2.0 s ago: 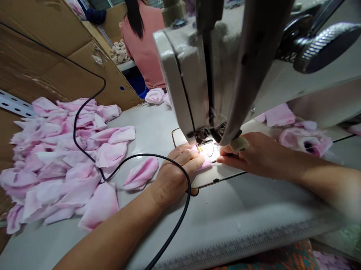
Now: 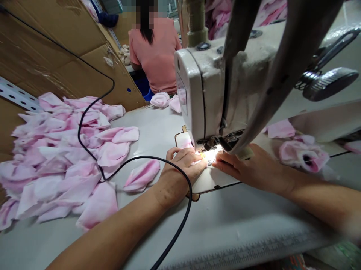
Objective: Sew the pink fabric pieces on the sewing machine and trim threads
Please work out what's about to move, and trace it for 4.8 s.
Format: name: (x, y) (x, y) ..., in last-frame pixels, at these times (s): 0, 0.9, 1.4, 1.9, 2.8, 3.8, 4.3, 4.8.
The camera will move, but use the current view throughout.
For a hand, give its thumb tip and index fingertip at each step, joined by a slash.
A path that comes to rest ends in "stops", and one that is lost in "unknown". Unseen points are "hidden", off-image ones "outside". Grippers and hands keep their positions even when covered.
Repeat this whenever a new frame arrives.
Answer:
pink and white plush fabric piece: (197, 154) (193, 149) (191, 148) (188, 146) (192, 151) (191, 166) stops
small pale pink fabric piece: hidden hidden hidden hidden hidden (234, 204) (217, 221) (213, 212)
metal tweezers: (215, 161) (214, 161) (214, 161) (215, 161) hidden (270, 209) (244, 208) (241, 213)
left hand: (208, 186)/(209, 165) (199, 194)/(206, 166) (203, 190)/(207, 165) (191, 167)/(202, 165) (196, 168)/(202, 169) (234, 225)/(231, 195) (226, 228)/(218, 219) (220, 222)/(210, 218)
right hand: (216, 160)/(222, 162) (216, 160)/(225, 163) (216, 160)/(223, 161) (219, 161)/(227, 159) (228, 159)/(235, 157) (266, 214)/(266, 213) (254, 223)/(251, 218) (255, 224)/(246, 215)

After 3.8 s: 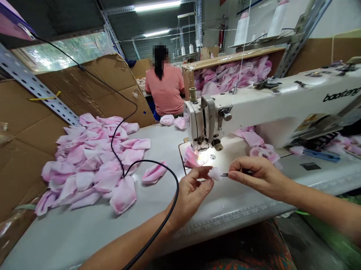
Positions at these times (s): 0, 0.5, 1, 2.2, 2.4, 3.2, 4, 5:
small pale pink fabric piece: (214, 173) (206, 185) (205, 184) (203, 184) (202, 181) (205, 178) hidden hidden
metal tweezers: (232, 174) (223, 181) (221, 182) (217, 181) (216, 176) (216, 178) hidden hidden
left hand: (213, 181)/(214, 170) (211, 186)/(208, 186) (209, 188)/(203, 188) (206, 186)/(205, 189) (206, 184)/(203, 187) (198, 175)/(200, 176) (190, 159)/(194, 162) (192, 164)/(194, 164)
right hand: (229, 174)/(233, 180) (227, 185)/(228, 188) (227, 185)/(224, 184) (220, 183)/(221, 186) (220, 178)/(219, 181) (216, 178)/(216, 185) unknown

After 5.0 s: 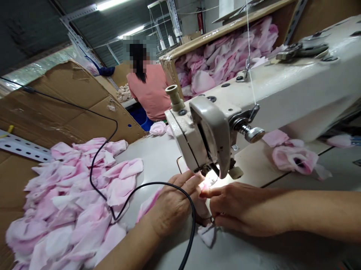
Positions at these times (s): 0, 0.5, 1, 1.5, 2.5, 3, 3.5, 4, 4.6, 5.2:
pink and white plush fabric piece: (203, 184) (208, 187) (207, 188) (207, 187) (206, 188) (201, 184) (200, 182) (196, 175) stops
small pale pink fabric piece: hidden (214, 237) (221, 186) (212, 181) hidden hidden hidden hidden hidden hidden
metal tweezers: hidden (221, 224) (237, 204) (247, 217) (242, 205) (235, 195) (229, 188) (224, 181) (222, 182) (221, 183)
left hand: (200, 195)/(203, 191) (204, 183)/(204, 186) (202, 182)/(207, 183) (201, 182)/(204, 184) (205, 185)/(209, 183) (205, 196)/(213, 182) (213, 207)/(215, 181) (217, 206)/(211, 186) (208, 186)/(210, 188) (206, 184)/(207, 191)

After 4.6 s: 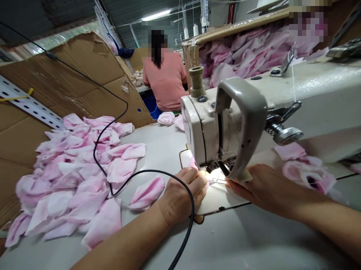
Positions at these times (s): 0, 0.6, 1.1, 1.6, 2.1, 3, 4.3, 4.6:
left hand: (206, 184)/(209, 185) (205, 181)/(204, 187) (208, 183)/(210, 184) (208, 185)/(211, 184) (206, 190)/(215, 182) (205, 185)/(208, 190) (208, 207)/(210, 192) (202, 209)/(207, 191)
right hand: (233, 181)/(234, 188) (232, 179)/(234, 186) (234, 180)/(237, 190) (233, 180)/(234, 186) (236, 184)/(232, 195) (231, 178)/(233, 189) (225, 180)/(242, 197) (226, 179)/(233, 194)

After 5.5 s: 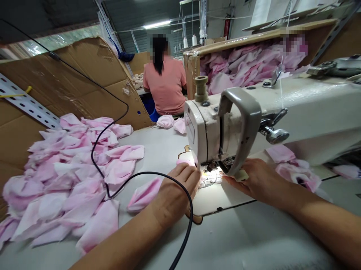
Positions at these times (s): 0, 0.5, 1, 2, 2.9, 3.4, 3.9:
pink and white plush fabric piece: (189, 162) (196, 176) (202, 180) (204, 181) (200, 186) (205, 188) (201, 189)
metal tweezers: (216, 178) (213, 179) (214, 183) (217, 184) (214, 194) stops
left hand: (196, 181)/(200, 185) (188, 177)/(191, 178) (195, 185)/(199, 186) (195, 183)/(203, 184) (196, 178)/(194, 176) (201, 190)/(211, 191) (201, 185)/(206, 191)
right hand: (227, 175)/(230, 180) (222, 176)/(227, 182) (220, 179)/(222, 184) (223, 181)/(224, 185) (223, 187)/(231, 198) stops

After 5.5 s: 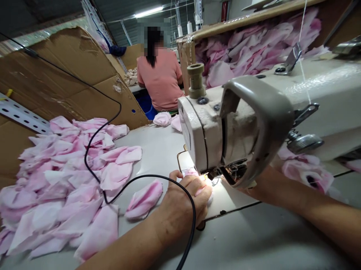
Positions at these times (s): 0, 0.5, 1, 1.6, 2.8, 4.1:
left hand: (203, 200)/(213, 191) (203, 192)/(210, 184) (205, 191)/(206, 189) (201, 184)/(202, 184) (203, 185)/(197, 184) unknown

